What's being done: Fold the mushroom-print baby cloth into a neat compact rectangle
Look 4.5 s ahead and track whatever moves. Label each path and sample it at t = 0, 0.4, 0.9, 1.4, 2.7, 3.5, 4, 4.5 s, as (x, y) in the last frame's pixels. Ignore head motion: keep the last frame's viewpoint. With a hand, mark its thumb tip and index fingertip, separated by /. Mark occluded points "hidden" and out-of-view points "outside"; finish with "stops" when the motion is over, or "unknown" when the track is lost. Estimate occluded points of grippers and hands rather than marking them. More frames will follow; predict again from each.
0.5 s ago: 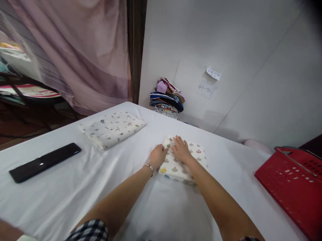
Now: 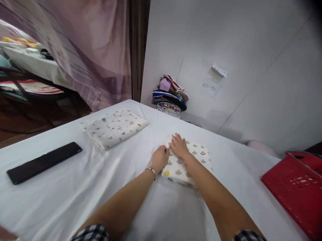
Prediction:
mushroom-print baby cloth: (187, 161) (186, 162) (184, 161) (189, 162) (193, 162) (202, 189) (206, 131) (183, 161)
left hand: (167, 149)/(167, 152) (167, 149)/(167, 152) (168, 149)/(167, 151) (169, 149)/(167, 147) (173, 150)/(171, 137) (179, 163)/(185, 160) (187, 118)/(189, 113) (162, 175)/(171, 171)
right hand: (169, 144)/(171, 137) (168, 143)/(169, 138) (185, 146)/(186, 141) unknown

